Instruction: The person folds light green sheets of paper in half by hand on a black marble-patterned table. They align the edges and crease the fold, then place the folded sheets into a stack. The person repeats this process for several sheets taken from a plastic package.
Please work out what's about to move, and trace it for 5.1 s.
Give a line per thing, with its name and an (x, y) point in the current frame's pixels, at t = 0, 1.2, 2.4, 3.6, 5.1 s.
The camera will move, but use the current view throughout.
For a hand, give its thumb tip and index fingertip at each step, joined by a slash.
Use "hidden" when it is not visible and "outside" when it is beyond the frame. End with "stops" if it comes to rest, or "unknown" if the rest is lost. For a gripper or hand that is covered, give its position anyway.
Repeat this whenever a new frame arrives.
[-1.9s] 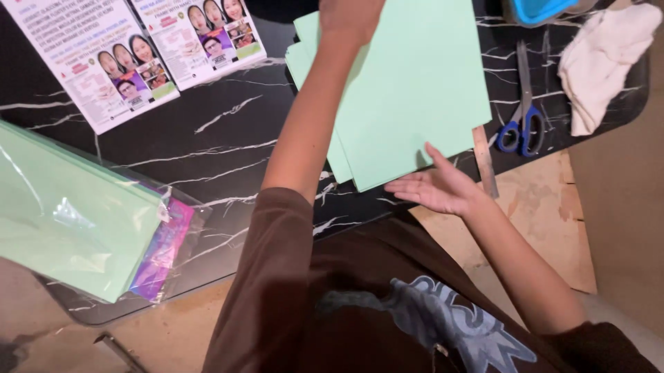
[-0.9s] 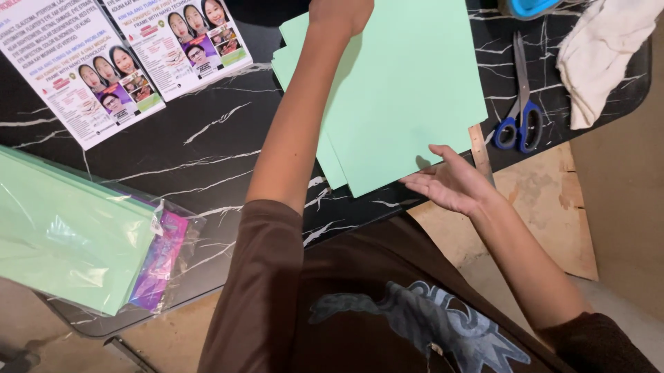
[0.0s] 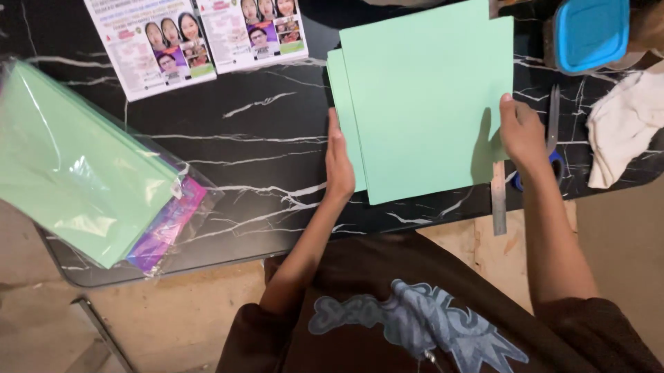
stack of light green paper: (423, 102) (413, 120) (424, 109) (420, 117) (329, 213)
left hand: (331, 131)/(325, 110) (352, 138)/(335, 109) (392, 161)/(360, 138) (388, 187)/(376, 195) (176, 229)/(144, 220)
right hand: (505, 97)/(502, 107) (349, 86)/(352, 52) (494, 94)/(515, 79) (511, 146)/(504, 167) (439, 154)/(463, 129)

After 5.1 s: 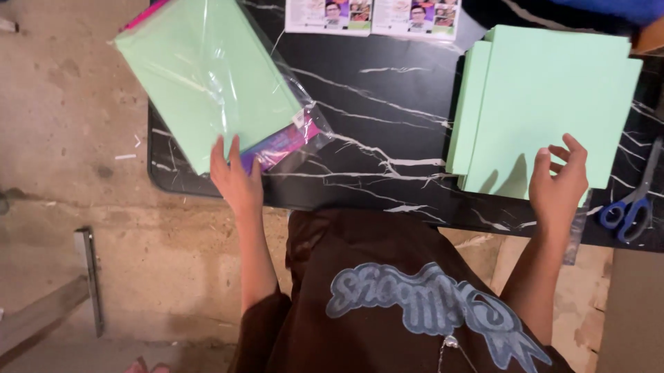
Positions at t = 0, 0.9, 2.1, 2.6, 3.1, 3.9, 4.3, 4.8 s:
light green paper sheet: hidden (323, 141) (469, 121) (456, 119) (446, 95) hidden hidden hidden
light green paper sheet: hidden hidden hidden (226, 97) (387, 152) (396, 128) (397, 128) (400, 116)
light green paper sheet: hidden hidden hidden hidden hidden hidden (222, 89) (338, 186)
left hand: (257, 158)/(238, 136) (369, 135)/(366, 131) (234, 152)/(229, 139) (252, 176)/(254, 173) (412, 74)/(412, 78) (267, 163)/(235, 136) (261, 160)/(255, 154) (384, 154)/(368, 124)
right hand: (545, 151)/(570, 137) (363, 238)/(364, 178) (498, 127)/(503, 112) (486, 124)/(489, 111) (466, 129)/(453, 122) (437, 136)/(447, 127) (439, 139)/(448, 129) (434, 136)/(444, 125)

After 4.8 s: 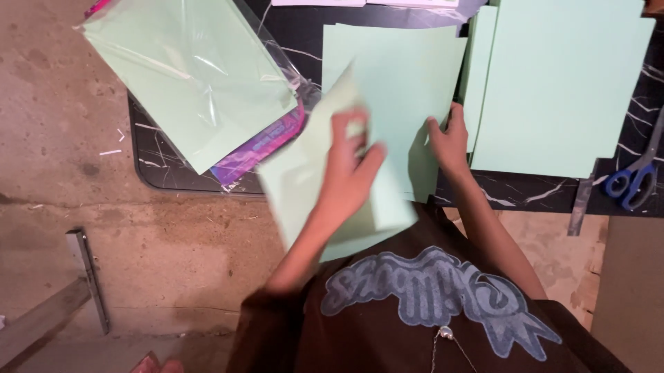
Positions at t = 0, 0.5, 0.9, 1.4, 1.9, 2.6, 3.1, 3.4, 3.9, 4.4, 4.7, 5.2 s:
light green paper sheet: (332, 181) (384, 130) (382, 130) (383, 114) (396, 106) (390, 106) hidden hidden hidden hidden hidden hidden
light green paper sheet: hidden hidden hidden hidden (212, 73) (283, 156) (399, 120) (398, 114) (391, 103) (391, 106) stops
left hand: (379, 145)/(361, 113) (396, 67)/(394, 49) (363, 78)/(361, 68) (240, 155)/(228, 138) (258, 156)/(250, 154) (312, 170)/(298, 148) (376, 38)/(383, 29) (377, 43)/(381, 33) (234, 125)/(220, 92) (258, 163)/(232, 134) (290, 176)/(259, 139) (250, 155)/(240, 132)
right hand: (431, 118)/(441, 106) (452, 116)/(437, 114) (426, 134)/(432, 123) (425, 126)/(435, 115) (439, 116)/(453, 103) (436, 120)/(449, 101) (439, 116)/(444, 101) (454, 111)/(445, 106) (441, 119)/(451, 99) stops

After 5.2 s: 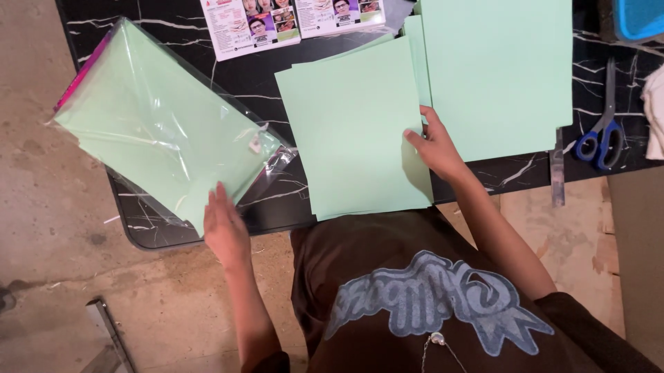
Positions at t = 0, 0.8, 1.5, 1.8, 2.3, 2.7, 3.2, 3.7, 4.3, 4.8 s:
light green paper sheet: (171, 140) (295, 194) (366, 139) (363, 131) (355, 128) (356, 133) (356, 128) hidden hidden hidden
light green paper sheet: hidden hidden hidden hidden hidden (156, 134) (245, 204) (367, 139) (351, 125) (356, 124)
left hand: (233, 201)/(218, 183) (313, 165)/(298, 138) (329, 70)/(339, 62) (326, 81)/(319, 66) (246, 200)/(205, 180) (218, 201)/(210, 189) (260, 201)/(244, 166) (332, 58)/(344, 54) (214, 177)/(187, 164) (214, 201)/(185, 191)
right hand: (407, 132)/(410, 109) (407, 130)/(413, 108) (410, 118)/(411, 107) (394, 132)/(406, 108) (398, 132)/(406, 109) (398, 133)/(407, 109) (399, 130)/(409, 106) (405, 119)/(408, 103) (394, 125)/(399, 104) (396, 128)/(401, 107)

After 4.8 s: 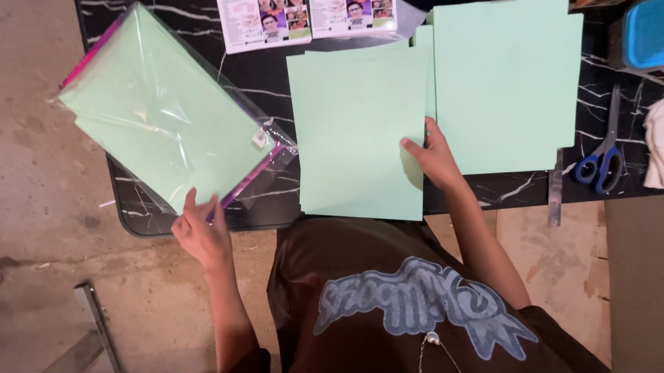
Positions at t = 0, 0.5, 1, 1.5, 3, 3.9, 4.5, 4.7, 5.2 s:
light green paper sheet: (363, 133) (363, 130) (397, 113) hidden hidden hidden hidden hidden hidden
light green paper sheet: hidden (259, 199) (358, 167) (378, 122) (354, 126) (354, 124) hidden hidden hidden
light green paper sheet: hidden hidden hidden hidden (171, 127) (254, 215) (364, 155) (355, 151) (350, 143)
left hand: (217, 199)/(190, 188) (313, 197)/(308, 174) (358, 71)/(364, 53) (387, 105)/(379, 77) (219, 194)/(211, 184) (286, 225)/(281, 224) (337, 77)/(343, 76) (343, 80)/(345, 71) (231, 184)/(207, 154)
right hand: (403, 140)/(409, 120) (404, 141)/(412, 117) (408, 141)/(420, 119) (434, 124)/(419, 123) (388, 145)/(402, 114) (387, 146)/(402, 117) (390, 130)/(394, 122) (399, 127)/(395, 121) (392, 137)/(395, 121)

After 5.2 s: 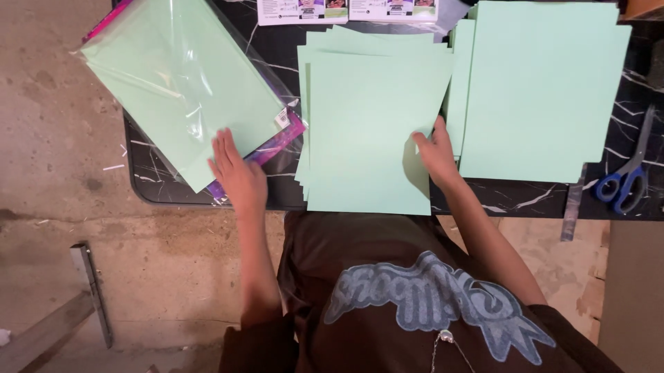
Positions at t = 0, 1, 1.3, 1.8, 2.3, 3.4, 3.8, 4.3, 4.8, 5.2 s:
light green paper sheet: (371, 135) (375, 135) (392, 116) hidden hidden hidden hidden hidden hidden hidden
light green paper sheet: hidden (248, 167) (339, 181) (384, 139) (367, 131) (374, 122) hidden hidden hidden hidden
light green paper sheet: hidden hidden hidden hidden hidden (333, 207) (379, 141) (365, 118) (369, 124) (380, 123)
light green paper sheet: hidden hidden hidden hidden hidden hidden hidden hidden (200, 81) (232, 96)
left hand: (247, 163)/(227, 129) (296, 200)/(282, 161) (351, 104)/(352, 60) (378, 62)/(381, 70) (251, 158)/(228, 129) (345, 155)/(335, 111) (363, 62)/(366, 60) (277, 136)/(258, 110) (244, 151)/(235, 128) (258, 175)/(251, 156)
right hand: (415, 133)/(420, 117) (418, 134)/(422, 116) (419, 135)/(423, 117) (418, 135)/(417, 129) (407, 140)/(415, 121) (411, 140)/(417, 120) (430, 120)/(410, 123) (408, 132)/(410, 117) (414, 130)/(414, 116) (421, 132)/(423, 120)

